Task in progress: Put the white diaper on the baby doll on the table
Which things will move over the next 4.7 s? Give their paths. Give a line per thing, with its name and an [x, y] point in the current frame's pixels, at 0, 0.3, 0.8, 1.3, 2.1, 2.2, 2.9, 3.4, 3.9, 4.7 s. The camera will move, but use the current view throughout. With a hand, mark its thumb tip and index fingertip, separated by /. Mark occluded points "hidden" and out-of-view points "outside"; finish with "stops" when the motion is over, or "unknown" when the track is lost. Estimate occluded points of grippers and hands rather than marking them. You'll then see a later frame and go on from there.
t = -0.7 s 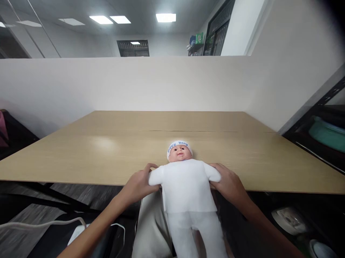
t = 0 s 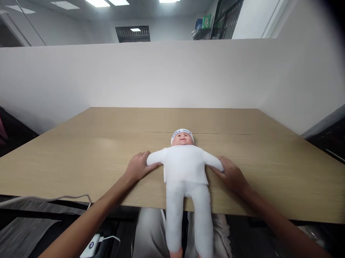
baby doll in white outfit: [185, 172] [182, 151] [181, 133] [180, 129] stops
left hand: [160, 163]/[150, 161] [161, 147]/[153, 145] [162, 131]/[155, 127] [158, 129]/[154, 125] [150, 130]/[148, 128] [149, 129]/[149, 129] stops
right hand: [212, 166]/[212, 161] [205, 148]/[206, 144] [200, 133]/[201, 128] [200, 130]/[203, 122] [211, 132]/[210, 130] [212, 132]/[210, 131] stops

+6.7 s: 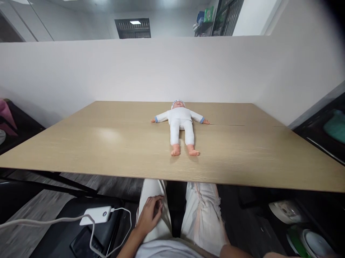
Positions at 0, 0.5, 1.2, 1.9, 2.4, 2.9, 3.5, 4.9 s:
baby doll in white outfit: [181, 118] [181, 118] [181, 118] [181, 118] [181, 118] [181, 118] [181, 118] [177, 112]
white diaper: [204, 215] [204, 215] [204, 215] [206, 213] [186, 191] [185, 190] [181, 185] hidden
left hand: [161, 207]/[163, 199] [161, 207]/[163, 199] [181, 212]/[181, 209] [214, 242]/[207, 208] [182, 193]/[183, 188] [181, 206]/[181, 199] [175, 146]/[194, 144] [187, 110]/[190, 104]

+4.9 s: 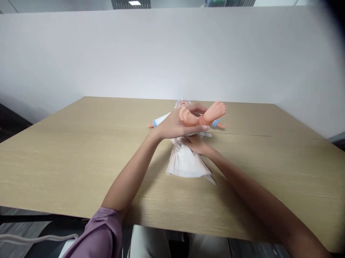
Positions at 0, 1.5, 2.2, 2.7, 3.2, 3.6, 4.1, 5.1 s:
baby doll in white outfit: [184, 119] [189, 137] stops
white diaper: hidden [188, 161] [191, 146] [187, 131] [189, 150] [191, 157] [191, 157] [186, 152]
left hand: [210, 129]/[212, 117] [172, 170]/[184, 160] [179, 139]/[179, 140] [183, 116]/[181, 119] [178, 131]/[176, 132] [210, 146]/[205, 142] [209, 153]/[205, 141] [168, 147]/[163, 145]

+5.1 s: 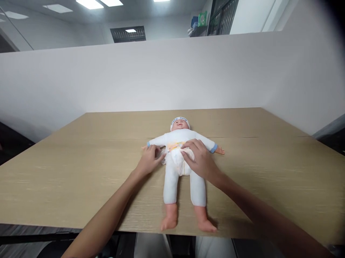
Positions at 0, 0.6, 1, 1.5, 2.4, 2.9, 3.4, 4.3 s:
left hand: [164, 154]/[160, 153] [163, 144]/[156, 153] [168, 141]/[170, 142] [167, 151]/[167, 150] [178, 168]/[174, 170] [176, 166]/[173, 168] [175, 164]/[168, 159] [174, 161]/[173, 162]
right hand: [184, 152]/[182, 150] [170, 151]/[176, 149] [174, 145]/[180, 150] [183, 154]/[183, 155] [187, 172]/[186, 170] [186, 168]/[188, 166] [187, 165]/[193, 159] [189, 162]/[191, 163]

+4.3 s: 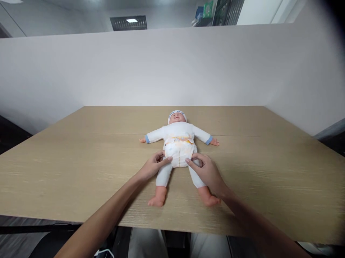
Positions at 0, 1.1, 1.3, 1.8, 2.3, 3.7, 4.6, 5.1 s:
baby doll in white outfit: [179, 136] [179, 138] [181, 140] outside outside outside outside outside
white diaper: [179, 152] [180, 153] [183, 156] outside outside outside outside [208, 240]
left hand: [173, 158]/[172, 158] [162, 137]/[158, 132] [165, 140]/[158, 137] outside outside outside outside outside
right hand: [188, 159]/[190, 161] [197, 137]/[199, 133] [199, 137]/[199, 135] outside/[219, 253] outside outside unknown

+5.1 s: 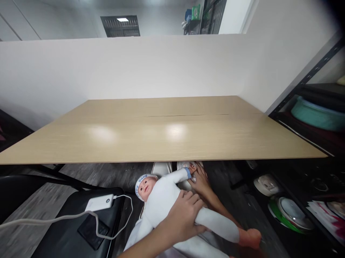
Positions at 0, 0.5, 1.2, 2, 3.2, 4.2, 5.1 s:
baby doll in white outfit: [170, 208] [169, 207] [169, 208] [180, 185] [175, 123] [174, 112] [173, 108]
left hand: [209, 233]/[203, 210] [208, 232]/[202, 210] [210, 240]/[205, 214] [153, 181]/[146, 166] [159, 122]/[154, 119] [154, 114]/[151, 110] [178, 177]/[176, 179]
right hand: [189, 177]/[190, 165] [187, 179]/[188, 167] [180, 186]/[173, 173] [194, 161]/[190, 150] [190, 120]/[190, 117] [192, 113]/[193, 107] [211, 175]/[209, 174]

